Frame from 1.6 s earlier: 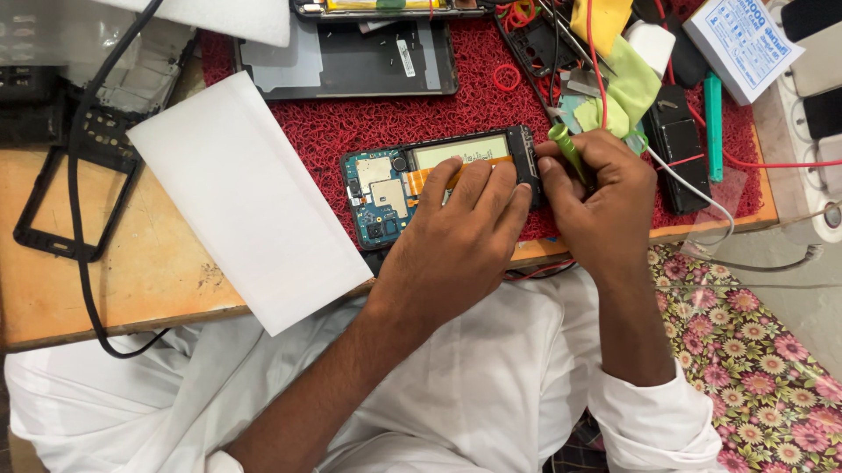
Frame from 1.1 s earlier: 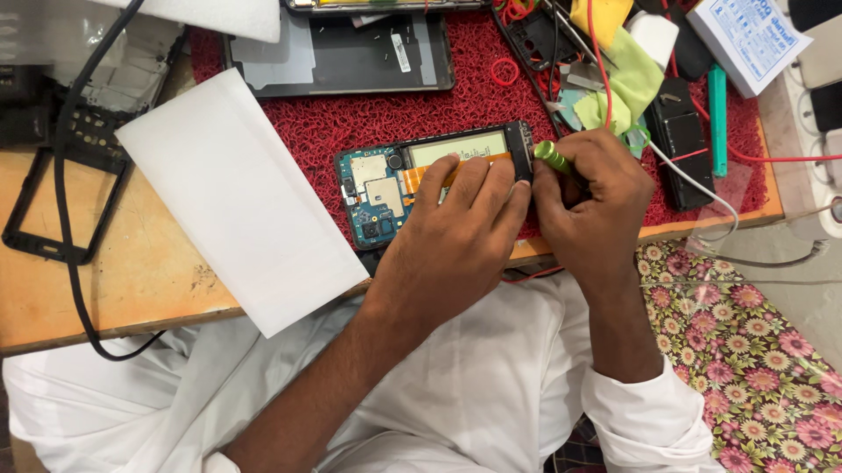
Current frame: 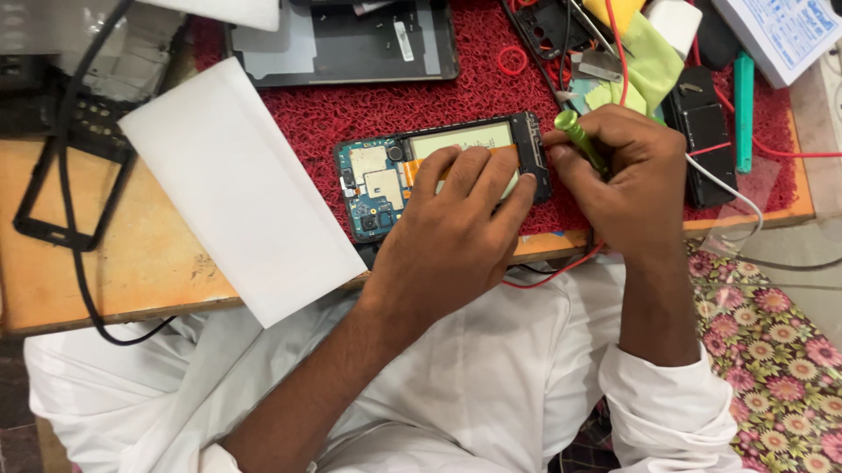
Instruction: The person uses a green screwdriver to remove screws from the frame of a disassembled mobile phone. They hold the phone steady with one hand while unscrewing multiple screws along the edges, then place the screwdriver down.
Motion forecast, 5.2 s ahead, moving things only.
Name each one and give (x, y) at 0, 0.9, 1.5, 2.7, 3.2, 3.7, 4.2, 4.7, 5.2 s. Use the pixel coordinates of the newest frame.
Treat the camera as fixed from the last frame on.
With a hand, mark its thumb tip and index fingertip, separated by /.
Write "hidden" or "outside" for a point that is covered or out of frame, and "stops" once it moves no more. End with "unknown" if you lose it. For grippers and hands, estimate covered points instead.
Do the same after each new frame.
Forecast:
green precision screwdriver: (583, 145) (669, 88) (658, 104) (632, 94) (612, 100) (628, 115) outside (381, 24) (593, 168)
left hand: (513, 220)/(521, 174) (540, 211)/(537, 141) (540, 213)/(535, 142) (537, 213)/(531, 144) (531, 210)/(529, 143) (525, 211)/(526, 145) (514, 207)/(508, 170) (510, 224)/(511, 182) (501, 224)/(509, 182)
right hand: (559, 149)/(555, 140) (650, 103)/(726, 29) (642, 119)/(697, 66) (578, 106)/(669, 54) (577, 121)/(634, 61) (586, 121)/(670, 86) (415, 41)/(425, 18) (389, 48)/(421, 42) (564, 178)/(562, 170)

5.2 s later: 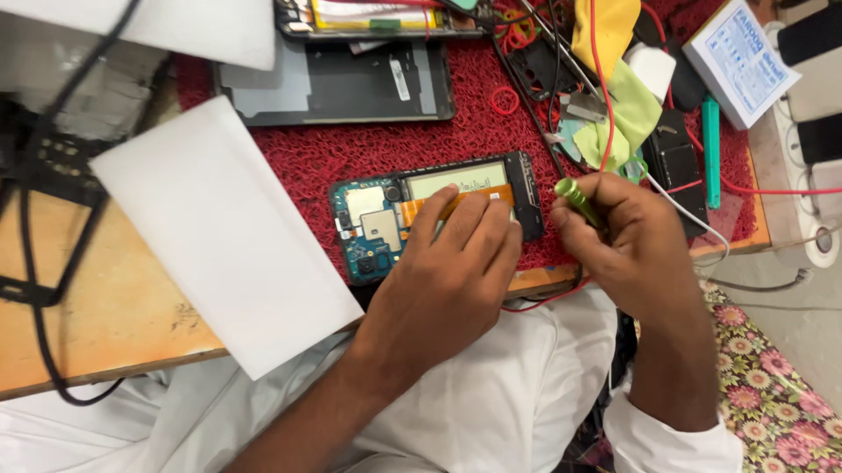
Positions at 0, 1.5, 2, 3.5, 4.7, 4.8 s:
green precision screwdriver: (583, 206) (552, 216) (542, 222) (616, 196) (636, 180) (633, 183)
left hand: (499, 264)/(507, 223) (509, 258)/(514, 223) (505, 261)/(505, 233) (503, 257)/(509, 216) (508, 254)/(517, 208) (509, 252)/(516, 206)
right hand: (555, 215)/(553, 207) (542, 221)/(538, 203) (542, 228)/(533, 201) (601, 200)/(597, 181) (593, 183)/(712, 123) (590, 188)/(704, 129)

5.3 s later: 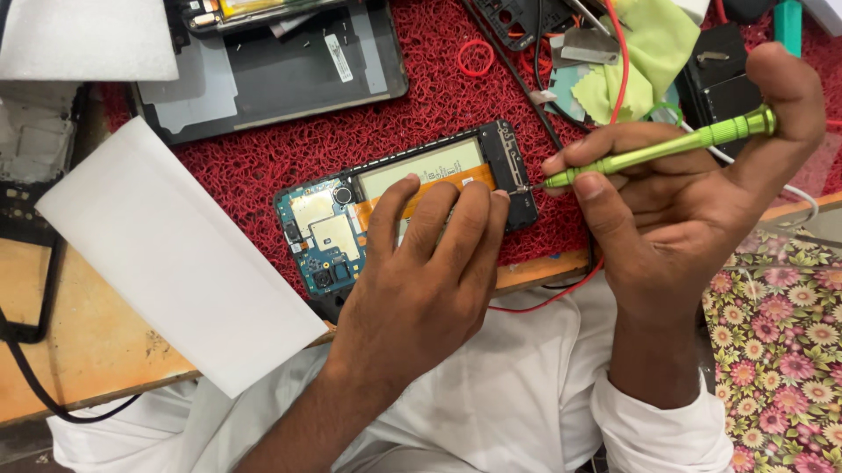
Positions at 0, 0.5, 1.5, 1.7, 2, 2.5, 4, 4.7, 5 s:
green precision screwdriver: (651, 152) (647, 159) (652, 160) (668, 161) (643, 165) (645, 171) (651, 171) (680, 166) (657, 186)
right hand: (586, 177)/(738, 100) (579, 181)/(743, 94) (585, 181)/(744, 98) (596, 181)/(754, 113) (582, 182)/(740, 108) (584, 187)/(744, 114) (586, 188)/(743, 119) (614, 181)/(808, 95) (622, 189)/(622, 150)

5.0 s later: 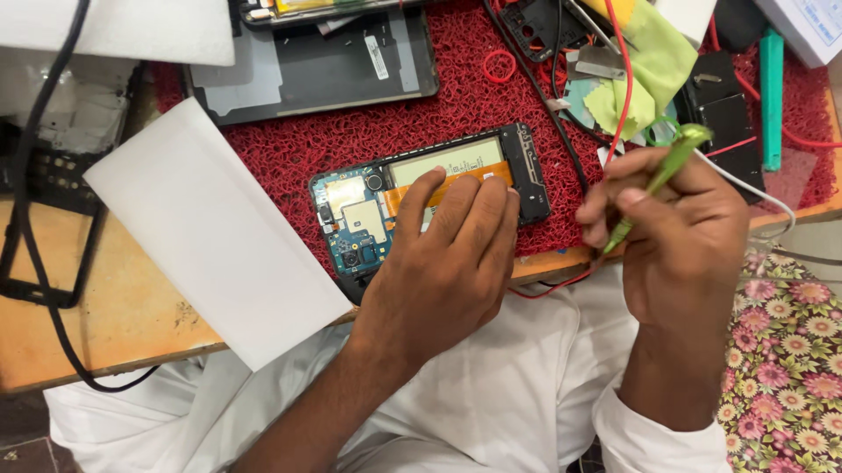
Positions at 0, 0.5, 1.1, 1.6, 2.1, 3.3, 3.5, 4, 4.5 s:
green precision screwdriver: (654, 188) (557, 196) (566, 182) (815, 106) (623, 214) (550, 176) (535, 186) (547, 181) (546, 183)
left hand: (509, 245)/(505, 190) (505, 247)/(502, 191) (540, 234)/(541, 212) (518, 197)/(503, 182) (512, 238)/(497, 221) (526, 296)/(487, 245) (516, 276)/(485, 274) (495, 278)/(481, 270) (493, 275)/(473, 283)
right hand: (624, 190)/(624, 155) (539, 201)/(545, 186) (549, 200)/(540, 207) (706, 120)/(689, 122) (557, 214)/(550, 202) (538, 194)/(538, 174) (533, 203)/(531, 182) stops

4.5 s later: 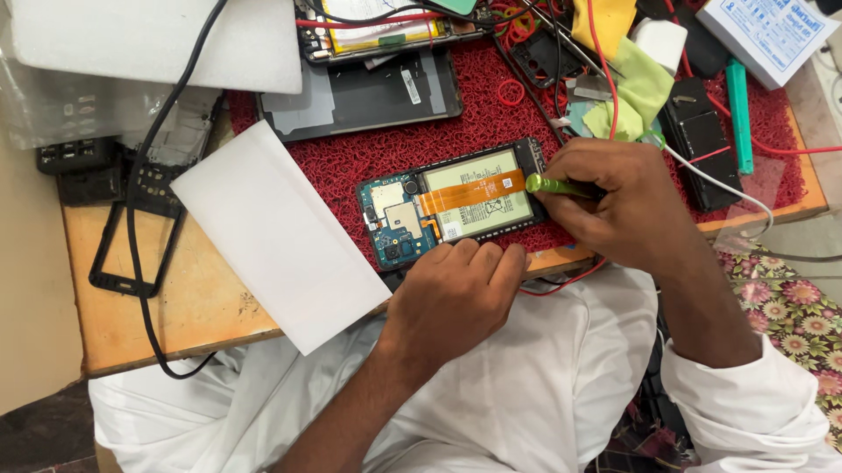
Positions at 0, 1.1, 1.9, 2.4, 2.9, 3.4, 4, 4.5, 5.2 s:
green precision screwdriver: (556, 187) (553, 195) (561, 193) (698, 154) (735, 67) (764, 82) (653, 137) (643, 162) (645, 164)
left hand: (515, 267)/(497, 274) (522, 268)/(503, 265) (503, 243)/(497, 232) (498, 203)/(501, 164) (530, 209)/(519, 156) (540, 252)/(525, 194) (533, 247)/(524, 198) stops
right hand: (548, 200)/(548, 187) (554, 204)/(541, 180) (558, 196)/(550, 174) (735, 115)/(708, 126) (724, 65)/(709, 69) (721, 104)/(714, 101) (625, 158)/(722, 78) (593, 185)/(686, 110) (591, 187)/(705, 119)

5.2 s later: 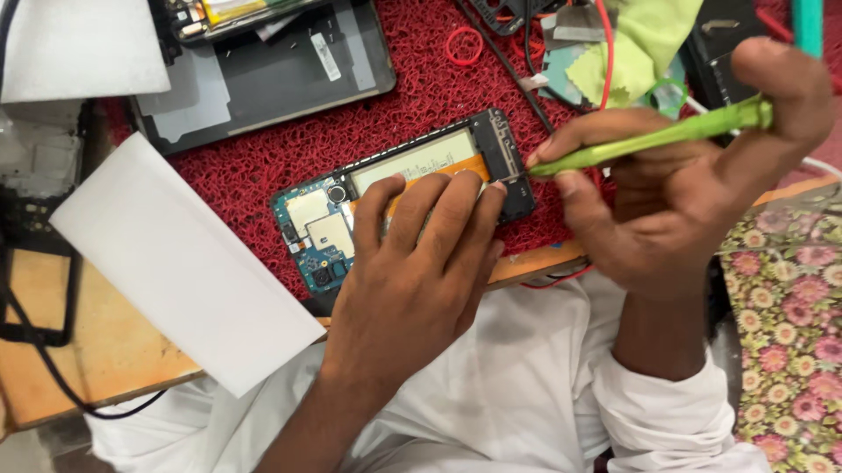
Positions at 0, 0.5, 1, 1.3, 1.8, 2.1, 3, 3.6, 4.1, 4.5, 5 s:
green precision screwdriver: (642, 142) (576, 162) (592, 130) (596, 128) (590, 139) (605, 125) (574, 145) (579, 143) (539, 173) (552, 137) (675, 118)
left hand: (496, 247)/(488, 187) (497, 246)/(488, 185) (497, 250)/(487, 187) (503, 252)/(483, 192) (279, 113)/(285, 97) (386, 163)/(372, 143) (512, 265)/(497, 201) (551, 382)/(555, 350) (467, 235)/(436, 190) (482, 231)/(437, 162) (482, 235)/(437, 164)
right hand: (572, 172)/(732, 72) (526, 179)/(613, 104) (531, 159)/(621, 79) (528, 152)/(633, 81) (542, 152)/(629, 104) (541, 135)/(644, 76) (528, 143)/(613, 86) (521, 137)/(593, 92) (479, 173)/(525, 141) (536, 152)/(581, 85) (783, 61)/(764, 15)

